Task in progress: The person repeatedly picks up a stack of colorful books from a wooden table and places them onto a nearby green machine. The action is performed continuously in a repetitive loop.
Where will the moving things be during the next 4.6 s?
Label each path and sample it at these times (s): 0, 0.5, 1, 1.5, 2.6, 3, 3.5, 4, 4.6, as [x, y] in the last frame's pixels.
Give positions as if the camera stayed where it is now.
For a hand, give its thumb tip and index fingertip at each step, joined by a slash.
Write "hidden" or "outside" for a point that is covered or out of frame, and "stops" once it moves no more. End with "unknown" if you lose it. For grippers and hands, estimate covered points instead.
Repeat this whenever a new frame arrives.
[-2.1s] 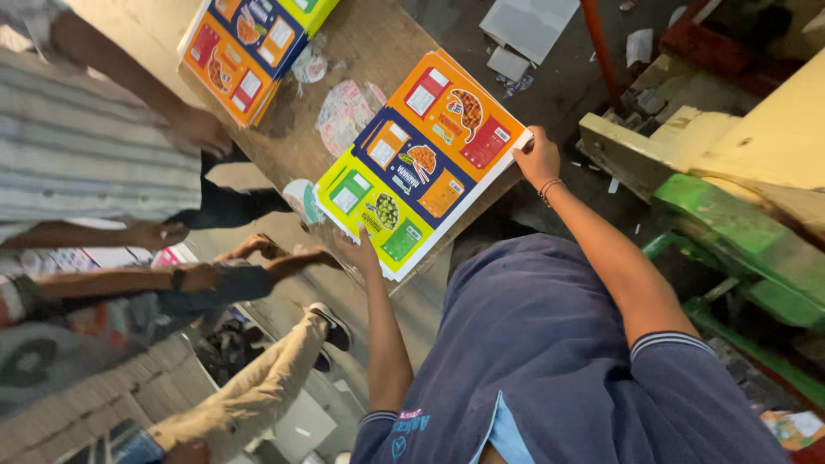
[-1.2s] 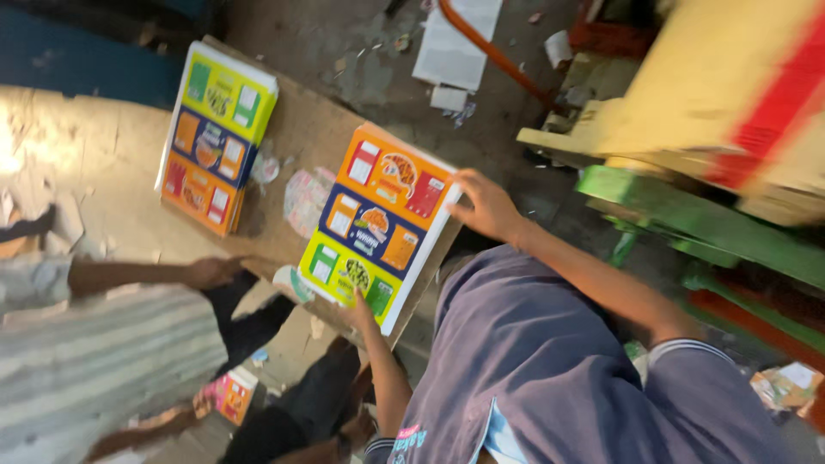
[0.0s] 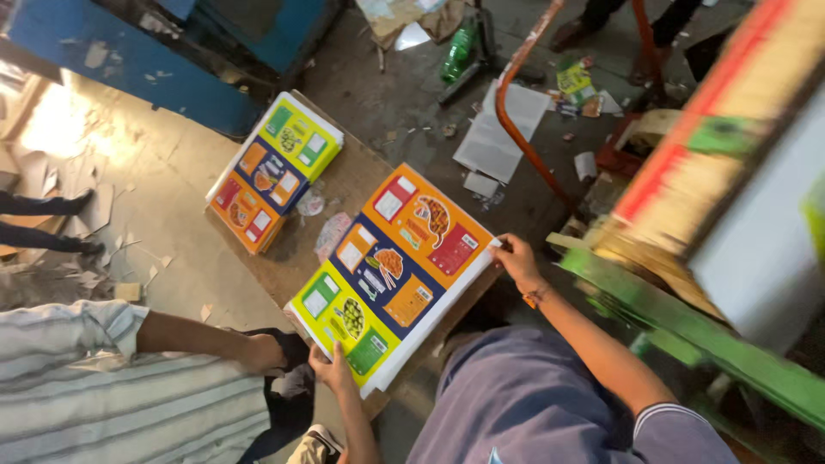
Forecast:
printed sheet with orange, navy and lime panels: hidden hidden hidden outside [396, 281] [394, 281] [395, 283] [395, 283] hidden
printed sheet with orange, navy and lime panels: hidden hidden hidden hidden hidden hidden hidden [675, 172] [391, 289]
left hand: [337, 331]/[316, 330] [359, 329]/[334, 338] [386, 310]/[368, 306] [537, 262]/[530, 247] [341, 325]/[314, 333] [410, 345]/[401, 342] [443, 297]/[440, 292] [557, 235]/[542, 215] [341, 325]/[318, 314]
right hand: [487, 239]/[489, 234] [475, 248]/[476, 235] [507, 250]/[513, 240] outside [469, 256]/[473, 259] [477, 251]/[493, 253] [565, 351]/[556, 325] [621, 187]/[647, 170] [499, 243]/[504, 243]

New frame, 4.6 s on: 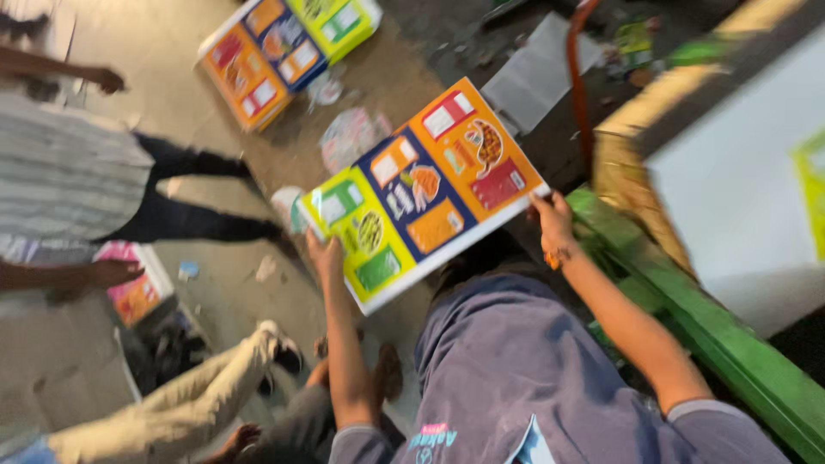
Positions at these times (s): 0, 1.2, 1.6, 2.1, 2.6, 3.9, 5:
printed sheet with orange, navy and lime panels: [419, 193] [436, 195] [436, 195] [436, 195] hidden hidden hidden
printed sheet with orange, navy and lime panels: [813, 187] hidden outside [528, 155] [410, 196] [406, 201] hidden
printed sheet with orange, navy and lime panels: hidden hidden hidden outside outside outside [409, 200]
left hand: [334, 228]/[311, 210] [432, 261]/[412, 236] [533, 254]/[531, 222] [432, 201]/[419, 190] [340, 237]/[307, 237] [484, 235]/[470, 209] [340, 232]/[312, 232]
right hand: [527, 183]/[531, 185] [595, 293]/[600, 284] outside [594, 242]/[584, 241] [481, 192]/[486, 192] outside [487, 196]/[489, 199]

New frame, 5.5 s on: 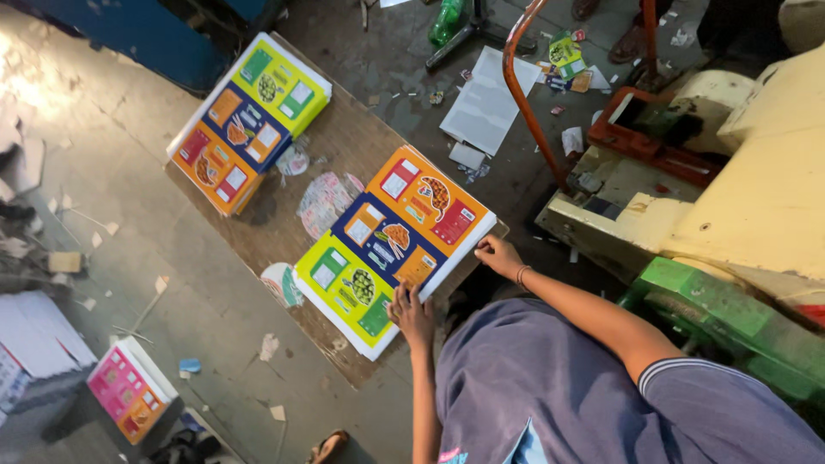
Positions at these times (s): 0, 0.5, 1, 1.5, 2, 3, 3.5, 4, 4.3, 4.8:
left hand: [434, 297]/[417, 281] [429, 291]/[416, 280] [429, 292]/[415, 281] [429, 291]/[414, 282] [381, 265]/[368, 257] [451, 298]/[440, 296] [436, 293]/[424, 290] [504, 230]/[495, 205] [499, 226]/[498, 210] [497, 224]/[497, 214]
right hand: [465, 246]/[469, 241] [566, 312]/[572, 302] [605, 319]/[610, 322] [601, 318]/[606, 320] [603, 316]/[609, 318] [612, 329]/[623, 332] [607, 324]/[615, 327] [610, 317]/[616, 319] [609, 315]/[614, 316] [601, 322]/[606, 323]

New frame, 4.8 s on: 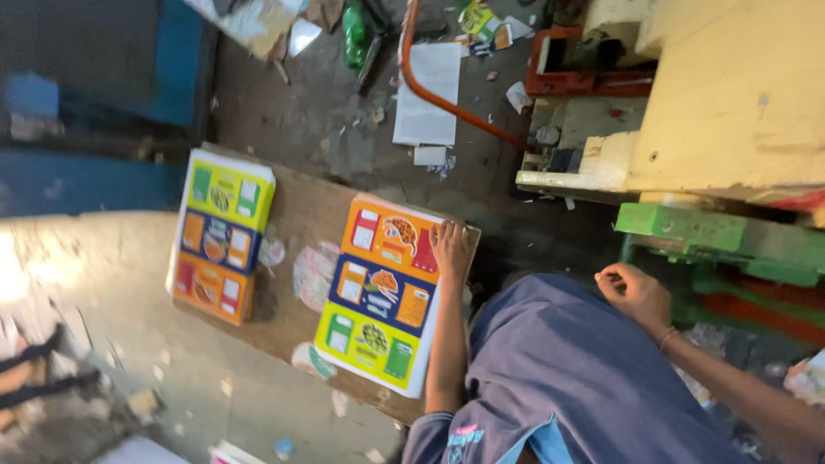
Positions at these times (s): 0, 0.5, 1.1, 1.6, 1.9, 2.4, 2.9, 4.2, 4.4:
printed sheet with orange, navy and lime panels: hidden hidden [473, 97] [388, 286] [377, 293] [382, 290] [382, 290] hidden hidden
printed sheet with orange, navy and lime panels: hidden hidden [656, 17] [656, 17] hidden hidden hidden [374, 295] [377, 294]
left hand: [467, 227]/[463, 218] [484, 229]/[470, 210] [474, 205]/[464, 194] [344, 351]/[323, 350] [342, 353]/[324, 362] [392, 315]/[373, 322] [465, 265]/[462, 260] [345, 369]/[326, 377] [360, 354]/[334, 366]
right hand: [598, 278]/[604, 275] [623, 293]/[629, 282] [554, 188]/[517, 181] [459, 223]/[458, 222] [440, 232]/[443, 232] [465, 226]/[467, 226] [728, 404]/[643, 334] [430, 236]/[434, 235] [428, 244]/[433, 243]

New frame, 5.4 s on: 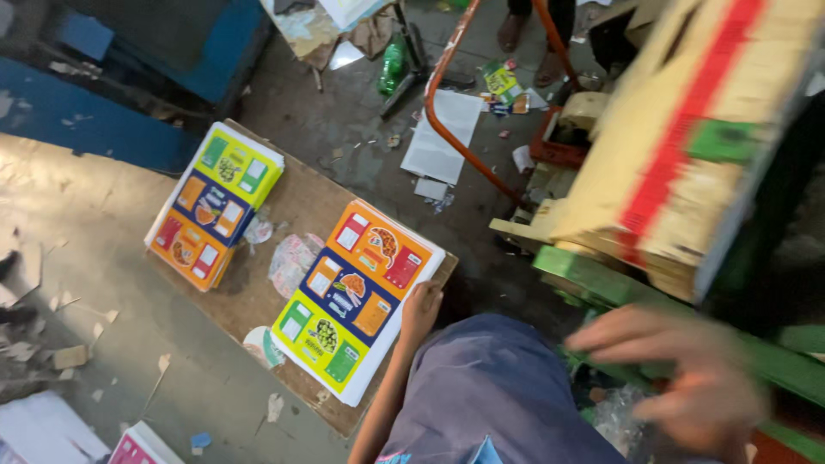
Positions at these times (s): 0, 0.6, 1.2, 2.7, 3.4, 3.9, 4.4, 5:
printed sheet with orange, navy and lime panels: hidden [463, 177] [344, 290] [352, 294] hidden hidden hidden hidden
printed sheet with orange, navy and lime panels: hidden [600, 58] hidden [676, 107] [349, 283] [350, 291] [350, 288] [347, 294]
left hand: [442, 294]/[437, 281] [404, 241]/[389, 230] [299, 347]/[280, 353] [415, 262]/[397, 244] [292, 356]/[273, 343] [332, 359]/[293, 375] [373, 379]/[328, 376] [427, 280]/[401, 262]
right hand: [619, 389]/[590, 337] [498, 248]/[496, 234] [419, 249]/[427, 252] [624, 120]/[666, 114] [434, 244]/[436, 243] [417, 255]/[428, 237] [431, 270]/[438, 246] [682, 122]/[687, 108]

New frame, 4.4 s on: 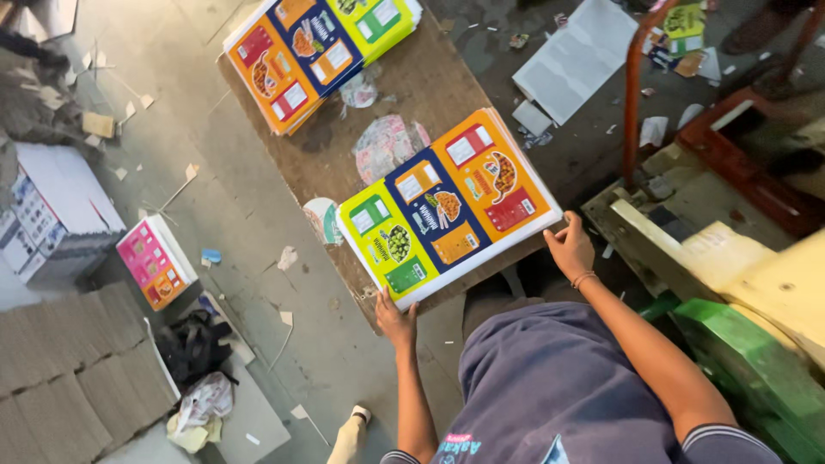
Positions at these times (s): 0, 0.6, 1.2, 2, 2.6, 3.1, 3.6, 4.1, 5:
printed sheet with orange, navy and lime panels: outside outside [546, 167] [440, 207] [440, 207] [440, 207] [440, 207] hidden hidden
printed sheet with orange, navy and lime panels: hidden outside outside hidden hidden outside [543, 177] [448, 204] [445, 208]
left hand: [419, 298]/[379, 277] [532, 237]/[515, 206] [450, 222]/[426, 203] [476, 293]/[472, 288] [523, 268]/[515, 262] [633, 265]/[623, 237] [429, 229]/[421, 209] [364, 233]/[347, 224] [461, 271]/[419, 247]
right hand: [538, 226]/[560, 205] outside [648, 247]/[614, 252] [540, 224]/[556, 213] [637, 340]/[640, 305] outside [665, 245]/[644, 239] [540, 189]/[540, 189] [600, 278]/[601, 264]

